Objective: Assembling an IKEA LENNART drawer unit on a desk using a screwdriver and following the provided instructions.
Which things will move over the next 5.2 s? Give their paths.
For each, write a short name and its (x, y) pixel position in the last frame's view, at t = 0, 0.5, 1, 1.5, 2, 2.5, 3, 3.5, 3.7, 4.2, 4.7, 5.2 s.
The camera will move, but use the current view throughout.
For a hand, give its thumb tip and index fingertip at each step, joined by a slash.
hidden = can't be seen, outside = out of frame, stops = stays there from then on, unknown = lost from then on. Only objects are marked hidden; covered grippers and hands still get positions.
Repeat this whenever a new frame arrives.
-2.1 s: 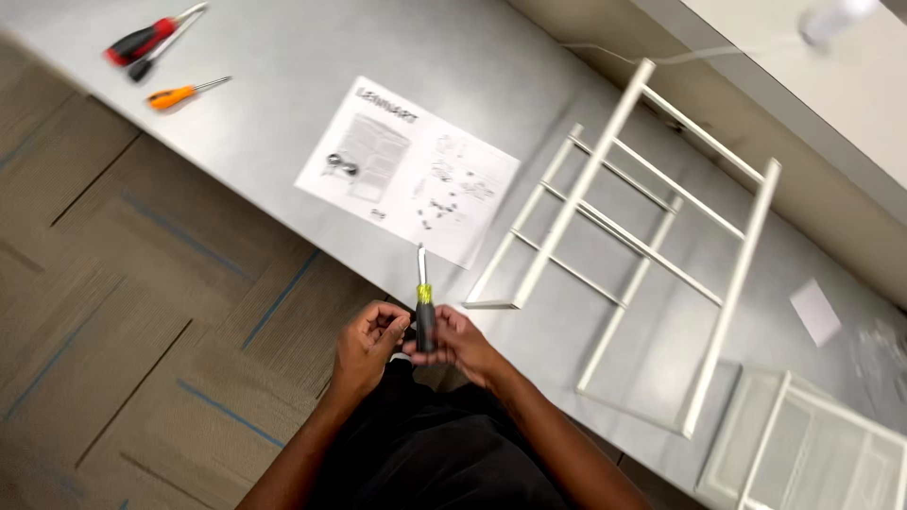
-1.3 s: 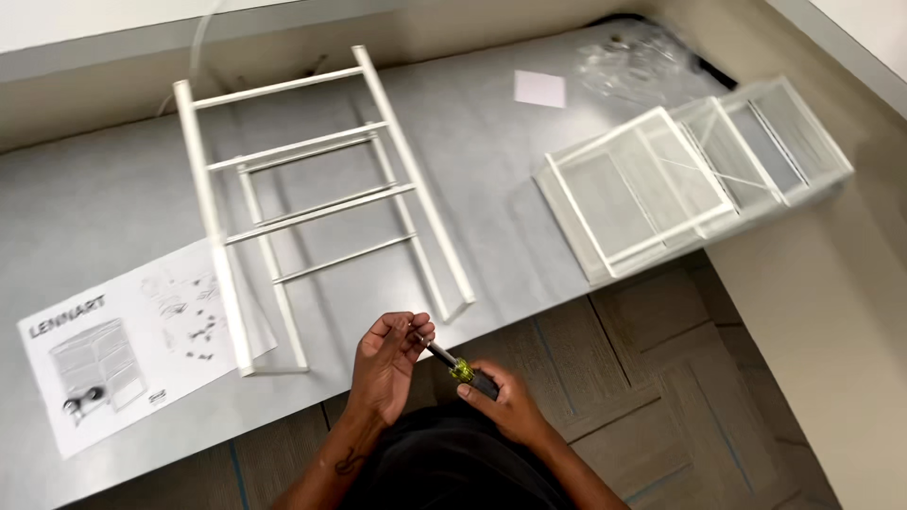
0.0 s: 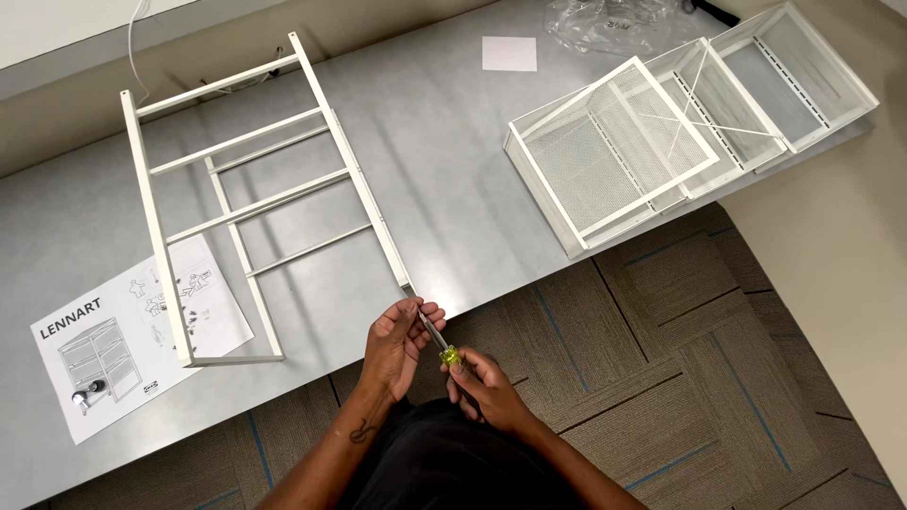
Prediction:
black and yellow screwdriver: (451, 357) (437, 343) (437, 332) (440, 318) (440, 319) (443, 322) (445, 327) (447, 325) (442, 330) stops
small dark screw: (418, 307) (408, 290) (411, 281) (411, 264) (407, 263) (411, 267) (412, 272) (414, 275) stops
left hand: (413, 306)/(423, 304) (406, 292)/(417, 287) (410, 286)/(422, 282) (400, 256)/(413, 250) (412, 245)/(413, 236) (416, 249)/(409, 241) (418, 254)/(412, 247) stops
right hand: (451, 366)/(441, 372) (437, 350)/(430, 354) (438, 340)/(430, 345) (433, 345)/(455, 328) (450, 329)/(445, 328) (448, 338)/(448, 339) (464, 329)/(442, 351) (461, 338)/(458, 342) (462, 335)/(440, 359) (456, 342)/(456, 350) (458, 350)/(456, 356) (464, 339)/(440, 362)

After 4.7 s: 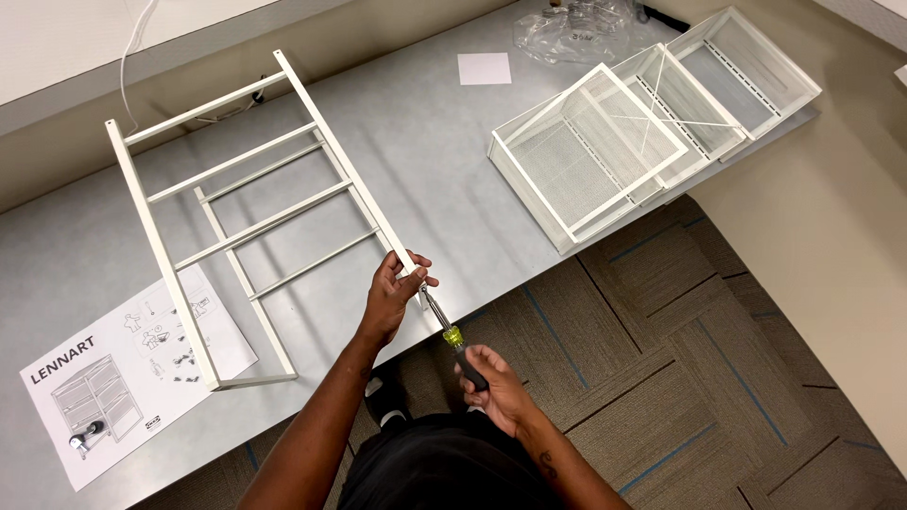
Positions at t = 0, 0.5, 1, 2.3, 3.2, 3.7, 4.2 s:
black and yellow screwdriver: (452, 337) (451, 338) (452, 334) (452, 334) (469, 319) (476, 322) (457, 355)
small dark screw: (422, 288) (421, 286) (419, 283) (427, 285) (440, 281) stops
left hand: (424, 269)/(419, 264) (422, 267)/(418, 263) (420, 266)/(416, 261) (423, 264)/(420, 258) (427, 259)/(421, 252) (410, 340)/(406, 332) (276, 424)/(283, 422)
right hand: (468, 353)/(466, 359) (472, 342)/(451, 366) (455, 359)/(467, 356) (474, 338)/(452, 369) (478, 343)/(489, 320) (481, 347)/(496, 329) (469, 370)/(450, 379)

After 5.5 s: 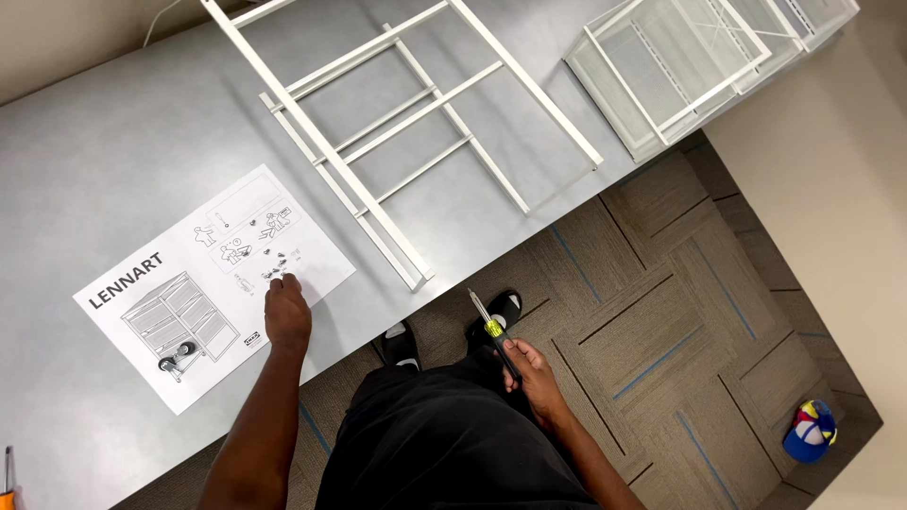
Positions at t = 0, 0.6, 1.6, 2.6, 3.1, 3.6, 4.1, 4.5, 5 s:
black and yellow screwdriver: (493, 329) (478, 340) (486, 340) (457, 323) (446, 320) (451, 322) (452, 326) (456, 327) (459, 328)
small dark screw: hidden (421, 307) (439, 303) (414, 276) (405, 270) (411, 272) (418, 275) stops
left hand: (286, 302)/(295, 293) (411, 313)/(414, 307) (433, 303)/(437, 298) (413, 281)/(426, 279) (385, 254)/(400, 240) (415, 249)/(408, 234) (428, 255)/(417, 237) (431, 258)/(423, 242) (432, 259)/(425, 243)
right hand: (506, 342)/(494, 353) (495, 357)/(485, 357) (501, 357)/(494, 352) (476, 342)/(464, 341) (450, 354)/(461, 328) (451, 357)/(478, 337) (456, 358)/(470, 339) (468, 356)/(474, 346) (485, 332)/(456, 355)

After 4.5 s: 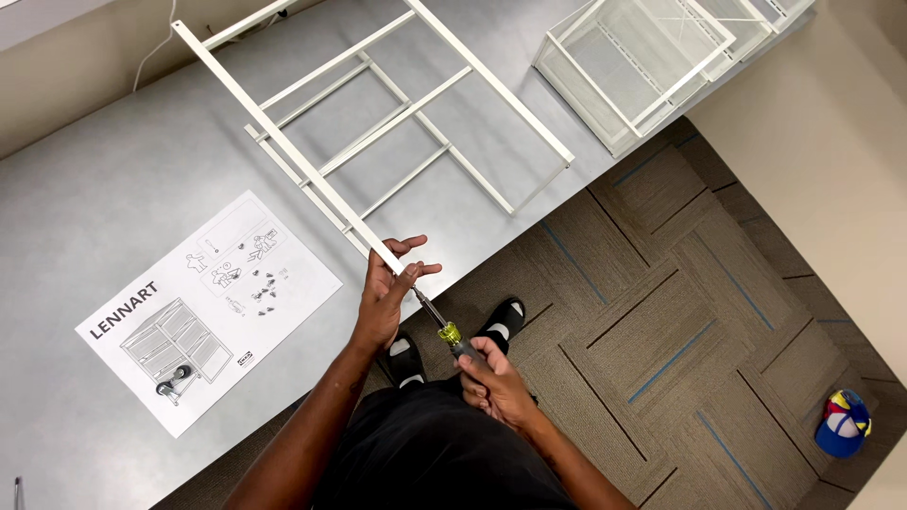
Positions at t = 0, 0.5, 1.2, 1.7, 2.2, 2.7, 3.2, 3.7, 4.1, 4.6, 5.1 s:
black and yellow screwdriver: (449, 334) (451, 335) (453, 330) (455, 331) (457, 331) (459, 331) (459, 330) (460, 332) (467, 324) (464, 325) (478, 336)
left hand: (414, 266)/(406, 252) (415, 267)/(408, 252) (416, 266)/(408, 252) (417, 265)/(409, 252) (420, 267)/(410, 254) (422, 267)/(413, 253) (423, 266)/(414, 252) (425, 266)/(415, 252) (424, 265)/(414, 252) (425, 263)/(417, 249) (397, 258)/(413, 249)
right hand: (463, 362)/(469, 352) (477, 337)/(450, 361) (477, 339)/(465, 354) (477, 342)/(467, 348) (476, 347)/(472, 351) (483, 328)/(466, 364) (484, 340)/(463, 360) (481, 333)/(472, 376) (475, 352)/(493, 336) (464, 354)/(484, 335) (473, 365)/(484, 366)

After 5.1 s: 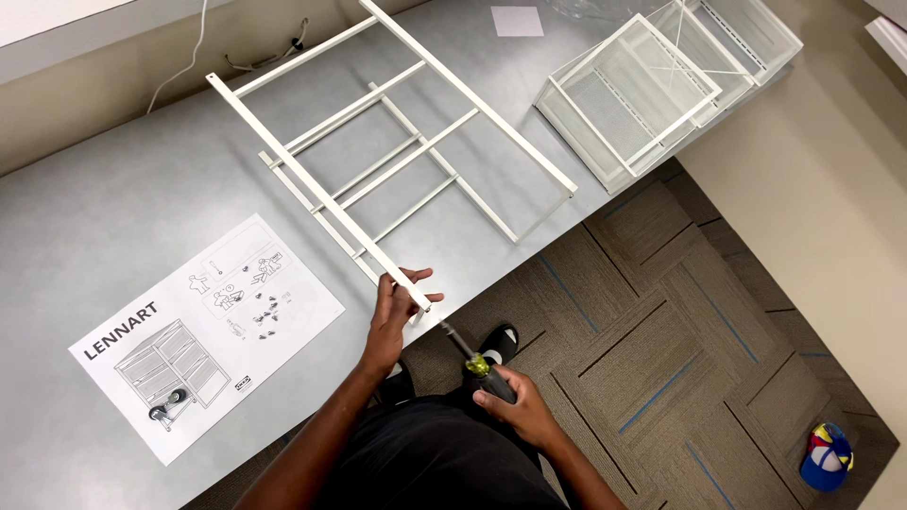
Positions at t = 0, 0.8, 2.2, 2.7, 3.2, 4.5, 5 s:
black and yellow screwdriver: (478, 366) (451, 267) (668, 185) (610, 218) (564, 221) (507, 337) (498, 350)
white metal drawer unit frame: (400, 162) (408, 173) (497, 121) (458, 139) (433, 148) (433, 132) (433, 132)
left hand: (403, 287)/(417, 278) (374, 317)/(376, 321) (480, 210)/(487, 226) (603, 156)/(581, 155) (579, 152)/(559, 153) (250, 350)/(251, 342) (266, 345)/(266, 342)
right hand: (473, 394)/(484, 395) (419, 300)/(433, 300) (644, 193)/(639, 200) (588, 218)/(584, 228) (552, 227)/(551, 232) (500, 357)/(505, 348) (492, 371)/(498, 360)

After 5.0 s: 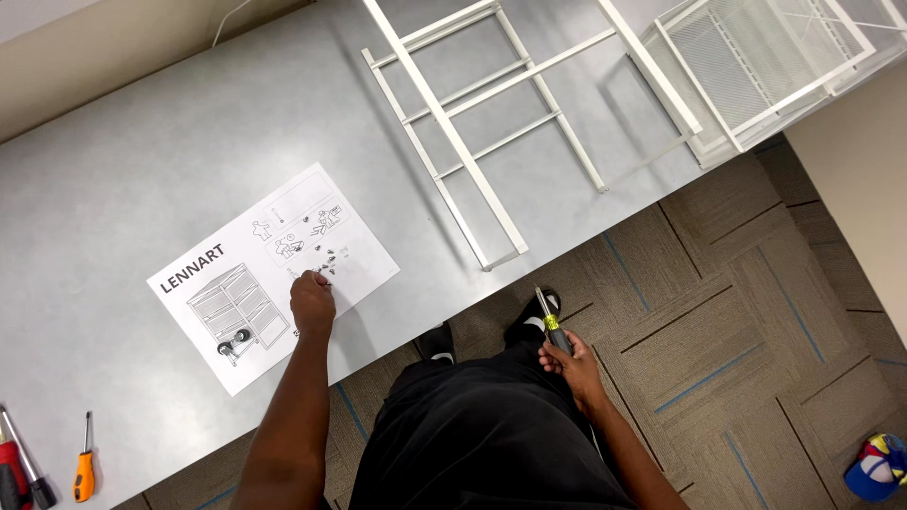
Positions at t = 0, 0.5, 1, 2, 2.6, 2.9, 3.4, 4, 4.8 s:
black and yellow screwdriver: (551, 323) (545, 319) (509, 321) (555, 320) (550, 320) (539, 317) (536, 310) (534, 306) (535, 297)
small dark screw: hidden hidden (473, 283) (509, 281) (507, 279) (505, 266) (504, 254) (503, 251) (505, 242)
left hand: (324, 288)/(324, 284) (327, 283)/(324, 278) (469, 285)/(471, 272) (504, 276)/(507, 272) (506, 272)/(507, 267) (503, 265)/(510, 258) (505, 258)/(517, 253) (499, 255)/(515, 254) (508, 221)/(504, 210)
right hand: (543, 344)/(550, 333) (536, 341)/(544, 327) (507, 349)/(512, 323) (575, 351)/(565, 315) (548, 350)/(554, 319) (539, 346)/(541, 319) (534, 335)/(535, 311) (531, 331)/(538, 309) (539, 320)/(548, 315)

